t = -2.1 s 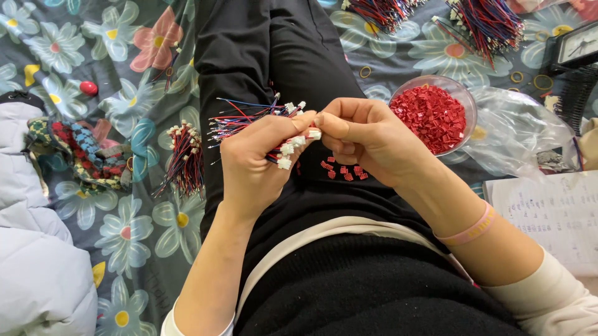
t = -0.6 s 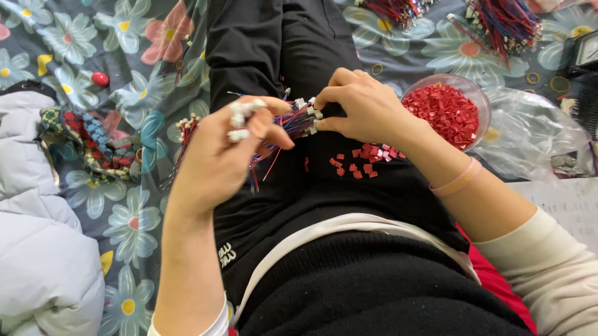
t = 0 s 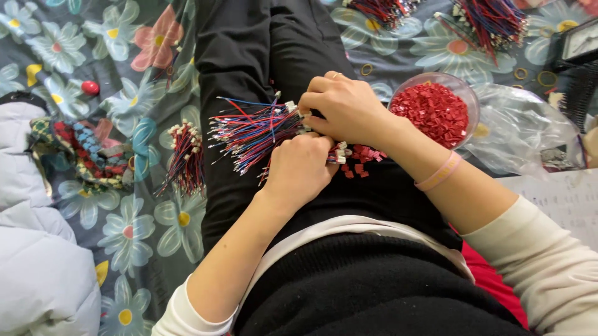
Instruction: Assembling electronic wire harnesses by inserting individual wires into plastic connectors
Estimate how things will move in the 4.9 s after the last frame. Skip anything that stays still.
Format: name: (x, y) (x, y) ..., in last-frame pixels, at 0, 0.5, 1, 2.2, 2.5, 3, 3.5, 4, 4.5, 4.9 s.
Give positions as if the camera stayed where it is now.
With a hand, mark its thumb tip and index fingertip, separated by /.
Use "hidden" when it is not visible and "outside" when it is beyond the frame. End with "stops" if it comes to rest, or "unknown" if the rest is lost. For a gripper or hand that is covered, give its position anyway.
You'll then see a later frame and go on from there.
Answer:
handful of wires with white connectors: (322, 156) (315, 133) (295, 128) (290, 139) (286, 138) (286, 143) (277, 142) (279, 128) (242, 125) (312, 165)
single wire harness with white connector: hidden (322, 91) (292, 94) hidden hidden hidden hidden hidden hidden hidden
left hand: (329, 161)/(324, 156) (325, 142)/(318, 136) (300, 127)/(309, 105) (311, 129)/(319, 113) (308, 131)/(320, 119) (297, 136)/(318, 110) (305, 134)/(315, 116) (302, 139)/(306, 126) (265, 114)/(272, 130) (325, 169)/(318, 162)
right hand: (309, 122)/(314, 113) (335, 90)/(329, 77) (320, 111)/(318, 115) (321, 116)/(314, 128) (322, 116)/(308, 125) (316, 121)/(309, 132) (324, 122)/(314, 130) (308, 128)/(308, 143) (306, 117)/(305, 103) (311, 98)/(314, 101)

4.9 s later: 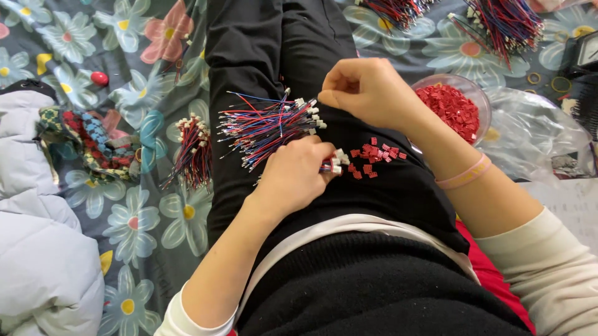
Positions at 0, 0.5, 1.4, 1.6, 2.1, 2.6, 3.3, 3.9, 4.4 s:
handful of wires with white connectors: (322, 164) (323, 144) (304, 137) (300, 158) (303, 170) (323, 116) (299, 168) (308, 101) (324, 108)
single wire harness with white connector: (310, 103) (327, 81) (333, 95) (330, 95) (333, 92) (347, 54) (339, 59) (349, 54) (347, 65)
left hand: (336, 169)/(329, 161) (339, 153)/(325, 154) (315, 138)/(309, 140) (309, 158)/(299, 157) (300, 173)/(305, 171) (342, 122)/(345, 105) (302, 171)/(306, 170) (315, 107)/(317, 109) (324, 115)/(324, 108)
right hand: (324, 97)/(328, 100) (354, 67)/(359, 53) (358, 89)/(353, 93) (357, 90)/(352, 95) (357, 87)/(353, 91) (387, 44)/(379, 41) (379, 49)/(372, 47) (391, 45)/(383, 43) (383, 57)/(374, 56)

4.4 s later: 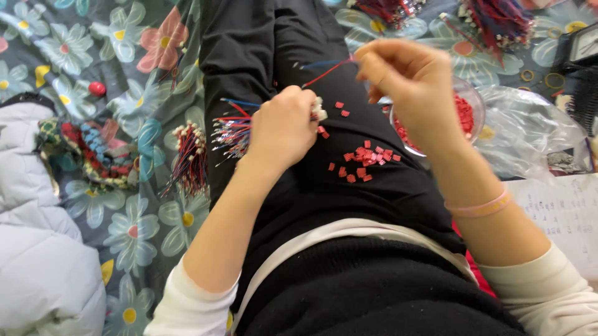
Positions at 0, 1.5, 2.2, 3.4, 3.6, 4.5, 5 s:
handful of wires with white connectors: (311, 111) (270, 156) (274, 178) (222, 118) (148, 99) (287, 77) (289, 119)
single wire harness with white connector: (329, 68) (304, 129) hidden hidden hidden hidden hidden
left hand: (311, 118)/(311, 111) (301, 138)/(308, 125) (303, 161)/(310, 148) (254, 121)/(262, 111) (202, 82)/(190, 89) (297, 91)/(293, 84) (315, 129)/(313, 116)
right hand: (363, 59)/(356, 59) (310, 132)/(300, 139) (307, 149)/(305, 157) (301, 131)/(288, 132) (308, 141)/(312, 150) (349, 117)/(347, 110) (328, 118)/(326, 115)

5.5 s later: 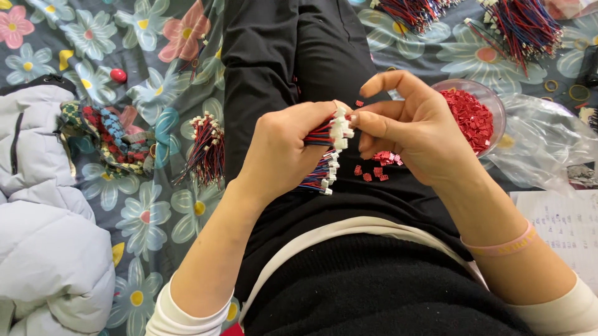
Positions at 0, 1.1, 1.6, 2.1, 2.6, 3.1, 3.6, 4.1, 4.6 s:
handful of wires with white connectors: (322, 133) (287, 107) (335, 113) (325, 138) (321, 146) (315, 146) (315, 153) (326, 97) (351, 103)
single wire harness with white connector: hidden hidden (339, 144) (355, 122) (346, 127) (341, 133) (341, 141) hidden hidden
left hand: (328, 135)/(346, 118) (291, 127)/(293, 116) (341, 123)/(337, 118) (346, 145)/(362, 123) (328, 144)/(350, 128) (340, 141)/(350, 134) (327, 149)/(347, 136) (324, 118)/(338, 90) (348, 115)/(349, 97)
right hand: (358, 119)/(366, 94) (341, 151)/(341, 153) (362, 141)/(351, 130) (365, 127)/(356, 128) (358, 129)/(354, 116) (352, 130)/(343, 139) (349, 133)/(347, 143) (337, 166)/(341, 161) (360, 141)/(355, 132)

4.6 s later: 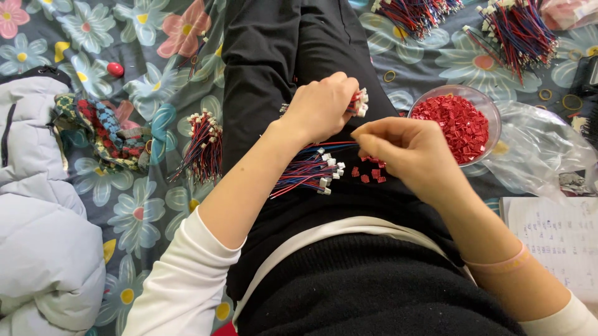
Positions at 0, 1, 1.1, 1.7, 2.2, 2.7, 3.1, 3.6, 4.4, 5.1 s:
handful of wires with white connectors: (351, 104) (324, 140) (323, 140) (314, 144) (309, 151) (304, 156) (312, 140) (359, 105) (349, 101) (338, 119)
single wire harness with white connector: (329, 145) (350, 134) hidden hidden hidden hidden hidden hidden hidden hidden
left hand: (347, 115)/(350, 98) (342, 137)/(356, 129) (331, 137)/(354, 131) (345, 147)/(347, 140) (340, 152)/(334, 149) (328, 153)/(332, 145) (329, 148)/(335, 137) (356, 113)/(356, 105) (345, 102)/(352, 96) (342, 130)/(362, 114)
right hand: (360, 141)/(356, 132) (359, 129)/(349, 132) (359, 129)/(348, 130) (349, 141)/(345, 145) (347, 141)/(349, 150) (347, 139)/(348, 149) (336, 149)/(334, 147) (340, 173)/(351, 166) (358, 130)/(355, 127) (354, 119)/(352, 116)

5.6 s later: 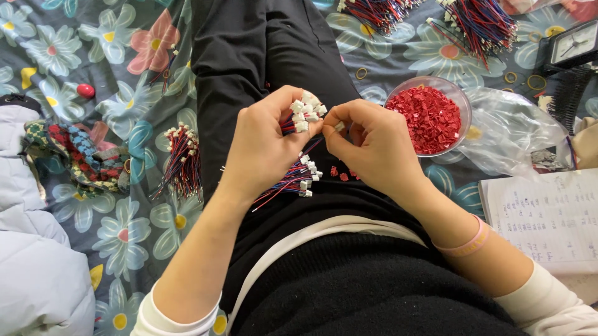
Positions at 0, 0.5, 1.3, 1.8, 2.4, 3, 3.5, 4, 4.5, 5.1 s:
handful of wires with white connectors: (297, 116) (295, 134) (295, 141) (287, 145) (264, 118) (315, 147) (300, 159) (285, 151) (284, 157) (278, 156)
single wire harness with white connector: (309, 149) (308, 165) (322, 130) (315, 133) hidden hidden hidden hidden hidden hidden
single wire harness with white connector: hidden hidden hidden hidden (298, 132) (307, 97) (321, 133) (319, 135) hidden hidden
left hand: (323, 125)/(321, 104) (328, 124)/(333, 116) (320, 136)/(324, 129) (321, 136)/(323, 130) (267, 133)/(297, 119) (319, 154)/(313, 152) (300, 151)/(325, 119) (292, 153)/(313, 135) (290, 153)/(312, 146) (316, 152)/(308, 153)
right hand: (326, 130)/(328, 125) (334, 123)/(331, 124) (329, 130)/(320, 129) (323, 130)/(315, 131) (314, 131)/(315, 133) (350, 101)/(341, 97) (329, 128)/(324, 130) (325, 135)/(316, 129) (316, 134)/(313, 151) (320, 142)/(316, 151)

